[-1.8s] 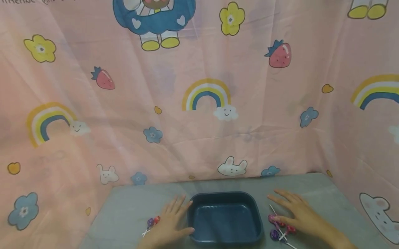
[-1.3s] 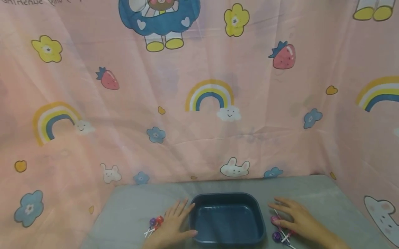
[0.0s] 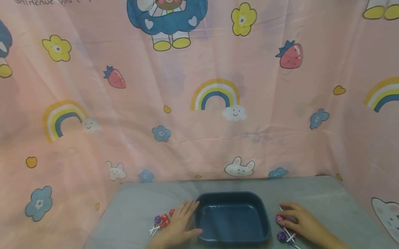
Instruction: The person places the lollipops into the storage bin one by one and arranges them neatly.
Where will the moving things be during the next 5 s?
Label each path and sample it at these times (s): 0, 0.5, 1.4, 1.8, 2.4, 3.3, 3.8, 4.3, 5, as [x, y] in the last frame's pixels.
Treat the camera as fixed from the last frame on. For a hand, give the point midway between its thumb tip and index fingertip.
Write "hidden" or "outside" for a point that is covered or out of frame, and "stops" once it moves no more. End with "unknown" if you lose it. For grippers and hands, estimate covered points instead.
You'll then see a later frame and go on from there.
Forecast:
pink lollipop: [280, 220] [280, 221] [282, 215] [281, 210] [276, 202] [254, 200] [245, 203] [237, 203] [224, 201]
right hand: [282, 218] [281, 218] [283, 211] [282, 206] [278, 199] [257, 196] [247, 200] [240, 200] [228, 199]

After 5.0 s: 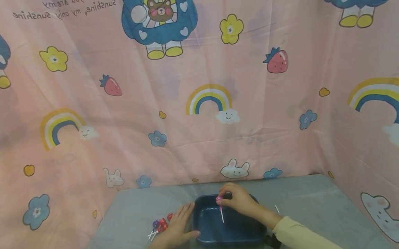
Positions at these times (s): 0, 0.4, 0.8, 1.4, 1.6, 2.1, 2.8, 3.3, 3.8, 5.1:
pink lollipop: [219, 201] [211, 203] [206, 205] [202, 209] [201, 211] [199, 215] [200, 217] stops
right hand: [223, 199] [215, 201] [210, 202] [206, 205] [205, 206] [203, 209] [204, 212] [204, 215] [205, 216] [219, 202]

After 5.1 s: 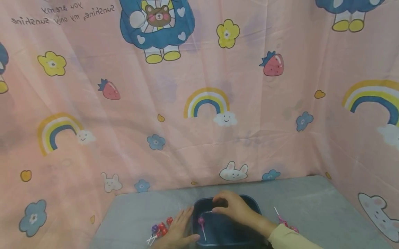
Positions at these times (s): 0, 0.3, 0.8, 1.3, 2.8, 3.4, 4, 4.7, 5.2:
pink lollipop: [295, 230] [295, 230] [295, 230] [295, 230] [293, 232] [293, 231] [292, 229] [276, 209] [260, 202]
right hand: [218, 204] [236, 198] [267, 199] [283, 213] [294, 227] [294, 228] [293, 224] [278, 205] [262, 198]

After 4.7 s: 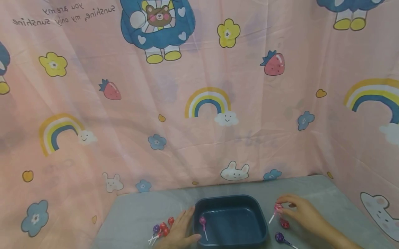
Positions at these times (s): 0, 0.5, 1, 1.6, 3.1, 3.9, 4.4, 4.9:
pink lollipop: [277, 209] [261, 202] [245, 200] [230, 202] [214, 206] [209, 218] stops
right hand: [280, 205] [263, 197] [248, 196] [234, 199] [218, 204] [213, 215] stops

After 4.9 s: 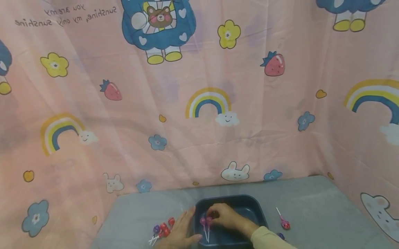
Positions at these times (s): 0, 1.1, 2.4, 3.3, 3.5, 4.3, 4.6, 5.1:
right hand: [213, 218] [211, 217] [213, 218] [212, 217] [213, 217] [240, 200] [257, 199] [281, 213]

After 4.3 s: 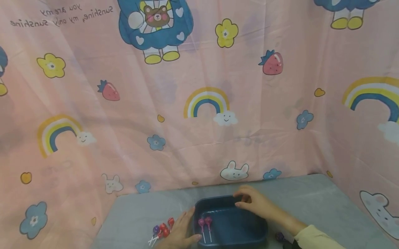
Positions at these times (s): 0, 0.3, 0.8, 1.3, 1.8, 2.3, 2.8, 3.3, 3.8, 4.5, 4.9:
pink lollipop: [285, 223] [285, 223] [285, 223] [285, 223] [284, 222] [283, 221] [283, 223] [284, 224] [283, 222] [271, 207] [258, 204]
right hand: [239, 199] [256, 198] [281, 212] [285, 218] [285, 221] [283, 221] [282, 222] [285, 222] [284, 220] [272, 205] [260, 202]

